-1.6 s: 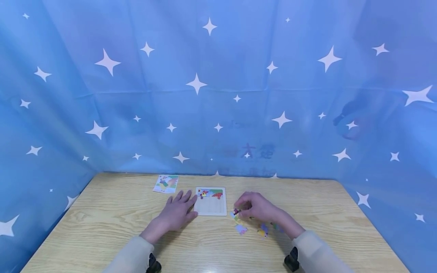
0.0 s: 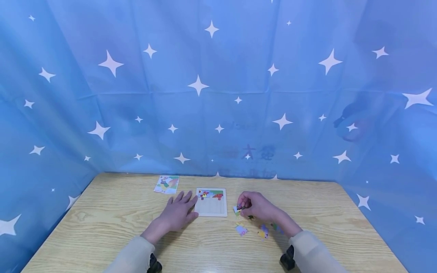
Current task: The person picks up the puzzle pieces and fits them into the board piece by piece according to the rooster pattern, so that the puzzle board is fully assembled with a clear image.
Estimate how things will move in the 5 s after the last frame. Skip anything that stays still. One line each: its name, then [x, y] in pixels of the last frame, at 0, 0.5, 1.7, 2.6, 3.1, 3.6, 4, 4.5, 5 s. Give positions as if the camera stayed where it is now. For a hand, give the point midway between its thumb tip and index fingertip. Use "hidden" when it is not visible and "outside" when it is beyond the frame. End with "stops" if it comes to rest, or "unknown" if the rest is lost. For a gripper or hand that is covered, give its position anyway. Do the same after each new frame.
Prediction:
puzzle piece with dark purple and yellow pattern: [238, 209] [239, 204] [222, 200] [207, 198] [204, 200] stops
right hand: [245, 210] [245, 206] [226, 198] [213, 196] [209, 197] stops

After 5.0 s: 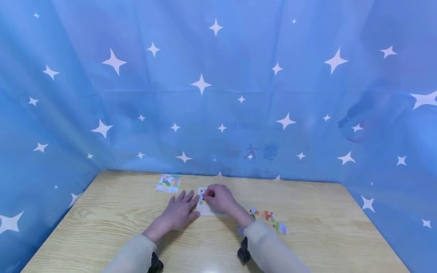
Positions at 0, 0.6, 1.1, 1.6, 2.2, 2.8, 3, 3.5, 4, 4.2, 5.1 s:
right hand: [210, 198] [226, 197] [250, 201] [259, 212] stops

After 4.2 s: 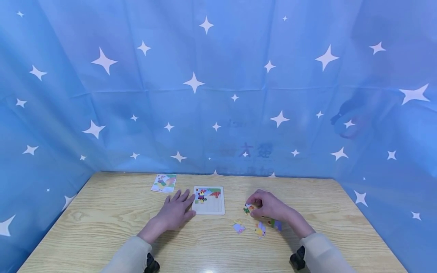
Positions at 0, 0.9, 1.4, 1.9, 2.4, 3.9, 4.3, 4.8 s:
puzzle piece with green and white pattern: [249, 208] [250, 207] [251, 208] [251, 207] [251, 207] [235, 200] [221, 199] [212, 197]
right hand: [253, 210] [254, 209] [255, 209] [255, 210] [254, 209] [244, 197] [230, 196] [219, 196]

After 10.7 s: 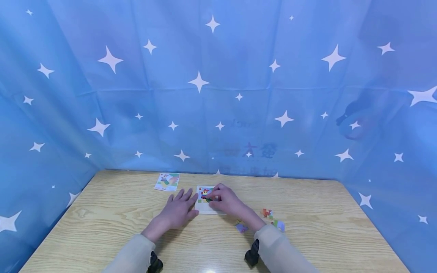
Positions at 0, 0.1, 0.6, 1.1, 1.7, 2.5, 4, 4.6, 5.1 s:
puzzle piece with orange and red pattern: [268, 213] [268, 213] [268, 213] [268, 213] [268, 213] [267, 212] [222, 199] [218, 198] [217, 198]
right hand: [212, 201] [212, 201] [212, 200] [241, 194] [272, 210] [274, 214] [231, 199] [227, 198] [226, 199]

